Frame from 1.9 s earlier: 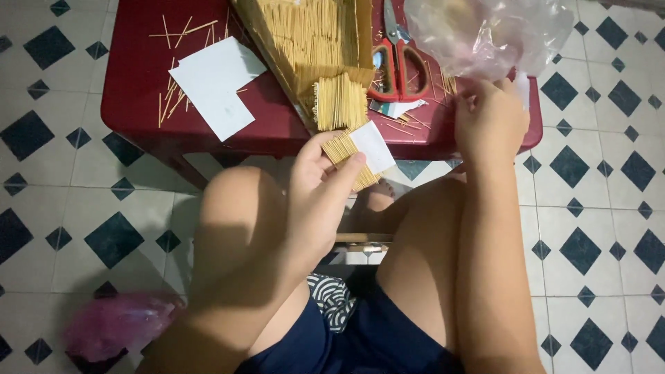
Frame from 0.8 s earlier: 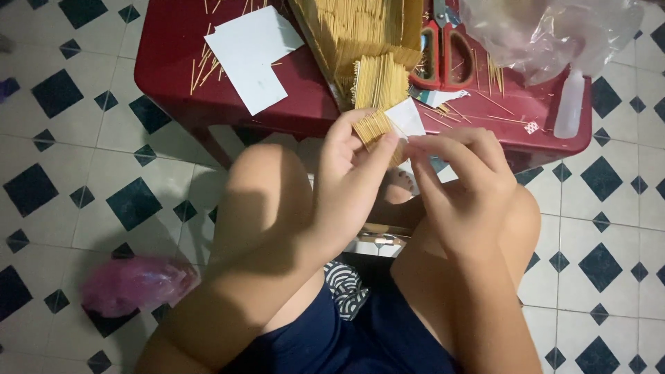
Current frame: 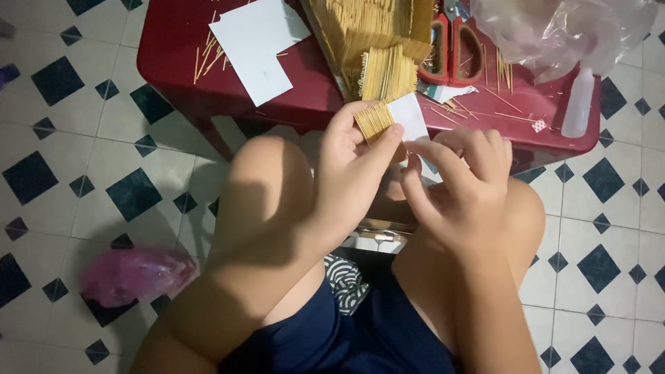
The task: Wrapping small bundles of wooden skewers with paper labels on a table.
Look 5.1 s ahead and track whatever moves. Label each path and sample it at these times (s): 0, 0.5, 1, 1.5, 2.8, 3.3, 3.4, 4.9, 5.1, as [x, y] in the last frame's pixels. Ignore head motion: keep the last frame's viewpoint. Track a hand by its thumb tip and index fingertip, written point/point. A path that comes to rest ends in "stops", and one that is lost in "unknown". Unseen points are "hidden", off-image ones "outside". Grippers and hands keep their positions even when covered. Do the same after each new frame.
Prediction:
white paper card with a row of wooden skewers: [392, 124] [392, 124] [367, 112] [194, 44] [253, 73] [263, 85] stops
left hand: [397, 128]/[386, 107] [395, 124]/[385, 104] [371, 115]/[356, 92] [186, 47]/[166, 34] [227, 46]/[223, 53] [213, 46]/[232, 67] [210, 45]/[226, 67] [347, 195]/[340, 158] [348, 188]/[339, 153]
right hand: [417, 157]/[412, 149] [417, 161]/[416, 142] [436, 161]/[454, 159] [461, 142]/[460, 126] [485, 123]/[499, 110] [468, 127]/[481, 132] [473, 122]/[487, 139] [369, 230]/[361, 193] [365, 215]/[354, 183]

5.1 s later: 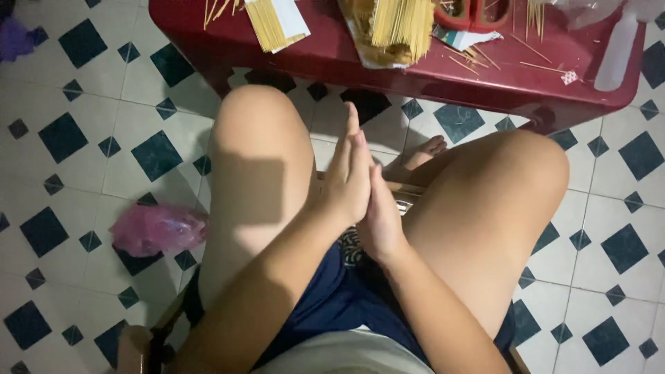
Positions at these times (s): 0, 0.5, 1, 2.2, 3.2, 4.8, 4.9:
left hand: [357, 133]/[350, 100] [382, 169]/[378, 130] [369, 125]/[366, 115] [374, 161]/[372, 143] [343, 113]/[336, 114] [373, 136]/[369, 135] [386, 123]/[376, 122]
right hand: [375, 166]/[366, 136] [353, 134]/[357, 115] [374, 146]/[355, 141] [365, 117]/[347, 114] [371, 117]/[360, 130] [366, 114]/[348, 124] [362, 116]/[343, 126]

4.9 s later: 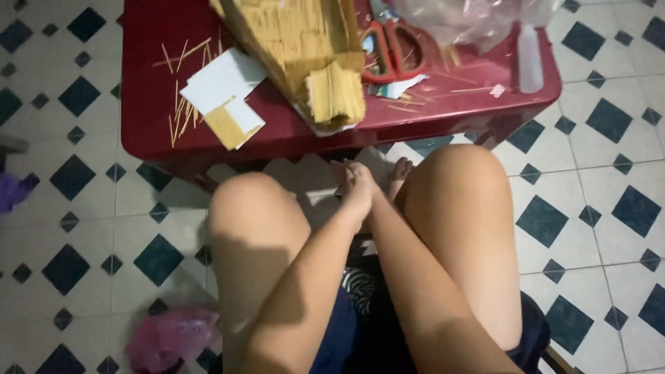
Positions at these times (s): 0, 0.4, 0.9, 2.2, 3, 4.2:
left hand: [356, 166]/[348, 166] [331, 165]/[324, 169] [343, 162]/[354, 172] [354, 203]/[365, 201] [360, 220]/[345, 231] [344, 228]/[368, 187]
right hand: [328, 169]/[315, 183] [335, 173]/[321, 185] [338, 177]/[326, 182] [415, 179]/[404, 193] [388, 202]/[414, 216] [423, 203]/[427, 163]

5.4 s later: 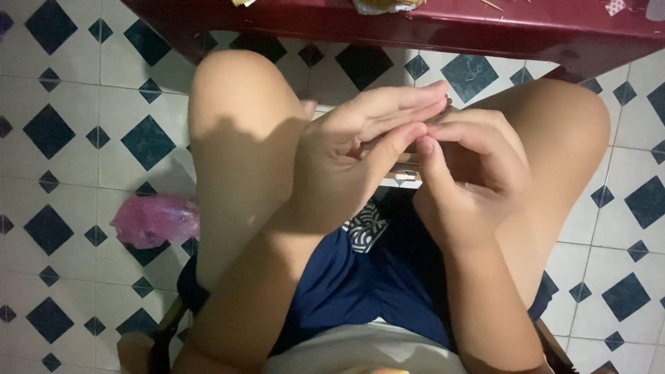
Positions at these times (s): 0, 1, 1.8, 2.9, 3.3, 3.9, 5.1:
left hand: [420, 128]/[436, 96] [413, 119]/[406, 117] [382, 111]/[383, 121] [353, 118]/[434, 53] [382, 102]/[411, 68] [408, 114]/[358, 159] [369, 124]/[346, 72]
right hand: [425, 133]/[430, 133] [471, 119]/[455, 155] [439, 111]/[443, 113] [389, 132]/[374, 128] [401, 120]/[397, 126] [447, 104]/[418, 116] [411, 124]/[379, 95]

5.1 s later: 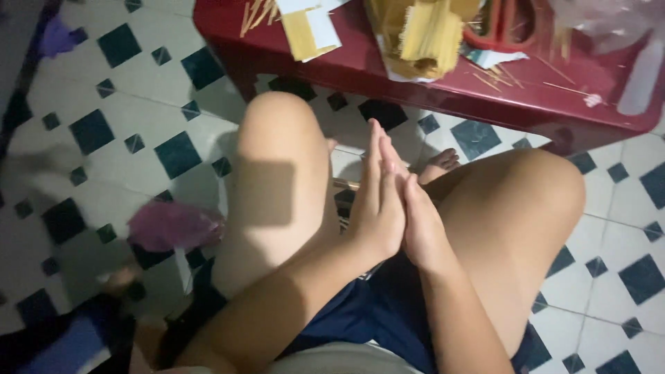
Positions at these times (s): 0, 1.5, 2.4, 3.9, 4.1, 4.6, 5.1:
white paper card with a row of wooden skewers: [311, 33] [311, 33] [297, 31] [280, 31] [282, 32] [270, 27] [267, 23]
left hand: [387, 165]/[373, 123] [274, 52]/[257, 27] [286, 37]/[262, 26] [270, 43]/[266, 39] [273, 41]/[267, 36] [274, 33]/[272, 27] [264, 36]/[266, 29]
right hand: [421, 170]/[397, 144] [491, 163]/[495, 140] [471, 147]/[475, 135] [448, 152]/[443, 144] [415, 157]/[412, 147] [336, 155]/[334, 145] [359, 142]/[351, 134]

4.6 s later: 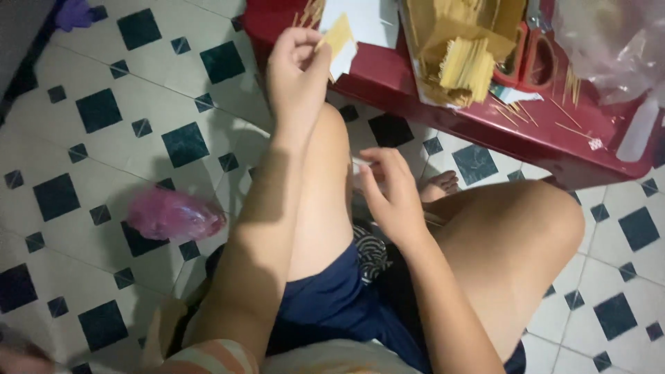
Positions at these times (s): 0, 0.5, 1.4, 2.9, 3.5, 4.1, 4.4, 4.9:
white paper card with a row of wooden skewers: [338, 47] [344, 46] [463, 144] [465, 153] [458, 158] stops
left hand: [325, 48]/[323, 42] [319, 50]/[320, 44] [445, 152]/[432, 141] [438, 158]/[443, 126] [440, 156]/[448, 135] [437, 158]/[440, 139] [435, 160]/[435, 140] [435, 159]/[443, 138]
right hand: [364, 166]/[361, 156] [387, 157]/[380, 149] [485, 164]/[472, 141] [486, 165]/[478, 149] [478, 169]/[469, 157] stops

